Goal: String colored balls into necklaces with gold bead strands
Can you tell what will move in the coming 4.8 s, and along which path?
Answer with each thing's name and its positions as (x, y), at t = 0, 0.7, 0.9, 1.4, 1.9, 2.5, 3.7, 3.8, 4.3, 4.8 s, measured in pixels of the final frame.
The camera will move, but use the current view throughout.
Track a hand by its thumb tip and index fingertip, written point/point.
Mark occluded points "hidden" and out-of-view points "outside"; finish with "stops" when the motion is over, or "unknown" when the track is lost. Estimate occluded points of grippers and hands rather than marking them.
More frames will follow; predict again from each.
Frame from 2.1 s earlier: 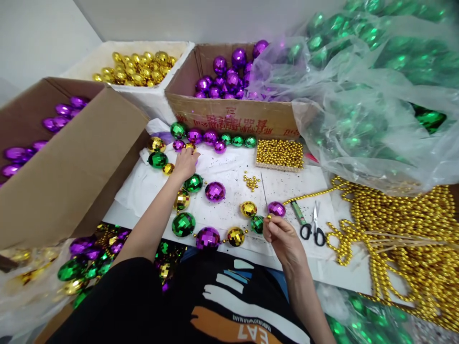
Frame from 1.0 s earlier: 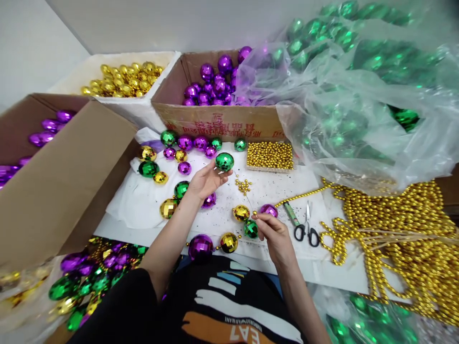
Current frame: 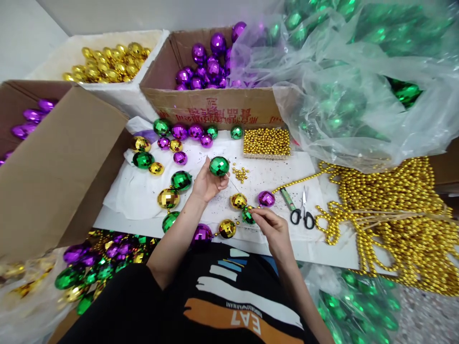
green faceted ball: (219, 166) (235, 182) (242, 190) (251, 194) (250, 195) (248, 198) (237, 201) stops
purple faceted ball: (180, 159) (180, 159) (180, 159) (180, 159) (180, 159) (180, 159) (200, 163) (206, 166) (207, 168) (216, 178)
long thin needle: (237, 189) hidden hidden hidden hidden hidden (222, 183) (220, 182) (221, 184) hidden
small gold bead: hidden hidden hidden hidden (236, 169) (232, 169) (228, 190) stops
left hand: (208, 153)/(227, 167) (225, 171)/(237, 184) (239, 183)/(244, 192) (232, 173)/(236, 174) (236, 166)/(236, 164) (229, 168)/(229, 165) (192, 155)/(200, 162) (197, 158)/(207, 165) (199, 160)/(212, 167) (208, 173)/(217, 175)
right hand: (252, 214)/(249, 212) (246, 206)/(245, 206) (246, 208)/(249, 210) (257, 209)/(258, 210) (257, 210)/(258, 211) (256, 213)/(257, 213) (243, 216)/(245, 217) stops

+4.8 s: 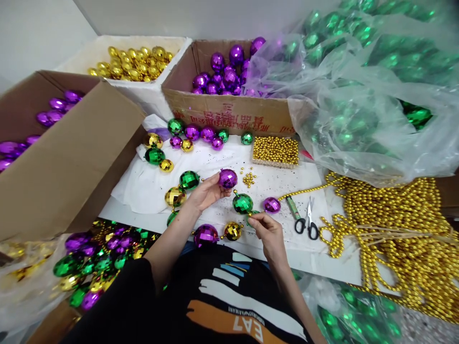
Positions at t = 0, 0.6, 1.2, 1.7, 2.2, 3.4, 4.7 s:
green faceted ball: (242, 204) (243, 204) (231, 185) (228, 204) (233, 206) (209, 197) (209, 197)
purple faceted ball: (227, 179) (229, 181) (220, 166) (223, 188) (236, 184) (210, 180) (207, 183)
necklace of colored balls and gold bead strand: (232, 230) (233, 231) (231, 232) (229, 234) (233, 232) (232, 228) (239, 223)
long thin needle: hidden hidden (212, 144) (223, 160) (249, 133) hidden hidden
left hand: (221, 173)/(228, 176) (223, 173)/(231, 169) (203, 126)/(214, 132) (224, 115)/(234, 118) (247, 184)/(247, 167) (221, 167)/(216, 172) (196, 164)/(197, 165)
right hand: (249, 218)/(250, 221) (250, 217)/(254, 211) (236, 197)/(236, 193) (221, 174)/(219, 179) (240, 160)/(238, 169) unknown

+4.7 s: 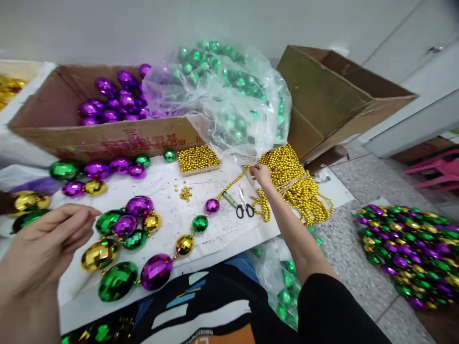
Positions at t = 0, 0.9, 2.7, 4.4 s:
green faceted ball: (133, 239) hidden hidden (144, 266)
purple faceted ball: (125, 226) (125, 226) hidden (163, 250)
necklace of colored balls and gold bead strand: (184, 245) (187, 245) (217, 220) (175, 261)
left hand: (98, 212)/(102, 212) (171, 204)/(173, 206) (188, 201)/(179, 202) (188, 217)/(187, 228)
right hand: (251, 169)/(247, 171) (223, 202)/(221, 206) (290, 122)/(292, 127) (282, 190)/(275, 192)

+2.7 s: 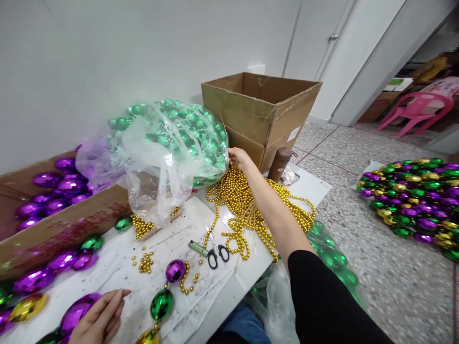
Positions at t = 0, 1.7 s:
necklace of colored balls and gold bead strand: (162, 306) outside
left hand: (123, 294)/(124, 292) outside
right hand: (226, 149)/(229, 152) (196, 255)/(204, 250)

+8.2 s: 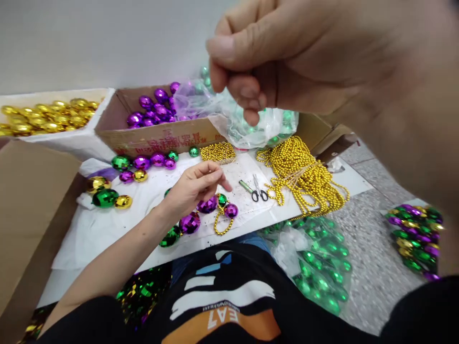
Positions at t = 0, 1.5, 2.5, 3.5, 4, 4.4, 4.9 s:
purple faceted ball: (207, 204) (211, 192) (208, 189) (202, 193) hidden hidden hidden
necklace of colored balls and gold bead strand: (212, 208) (216, 195) (214, 194) (203, 201) (208, 201) (208, 205) (206, 205)
black-handled scissors: (257, 190) (267, 199) (262, 191) (245, 179) stops
left hand: (223, 172)/(217, 179) (218, 172)/(214, 175) (214, 170)/(212, 174) (207, 176)/(206, 180) (217, 181)/(214, 187) (215, 188)/(215, 186) (215, 193)/(221, 195)

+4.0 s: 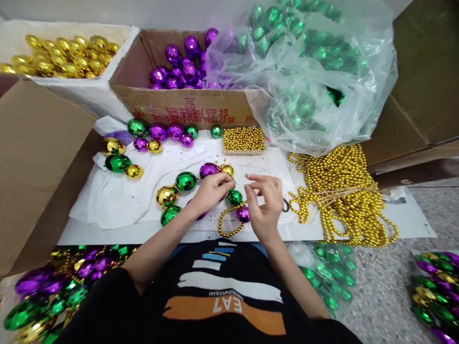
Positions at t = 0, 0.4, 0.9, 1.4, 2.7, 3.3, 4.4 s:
left hand: (235, 182)/(230, 188) (232, 190)/(231, 187) (230, 197)/(236, 200) (232, 185)/(227, 191) (234, 193)/(230, 195) (228, 197)/(227, 201) (227, 206)/(227, 210)
right hand: (248, 186)/(246, 191) (236, 189)/(237, 192) (235, 193)/(239, 197) (238, 200)/(229, 199) (241, 194)/(238, 200) (231, 193)/(227, 196) (234, 207)/(237, 207)

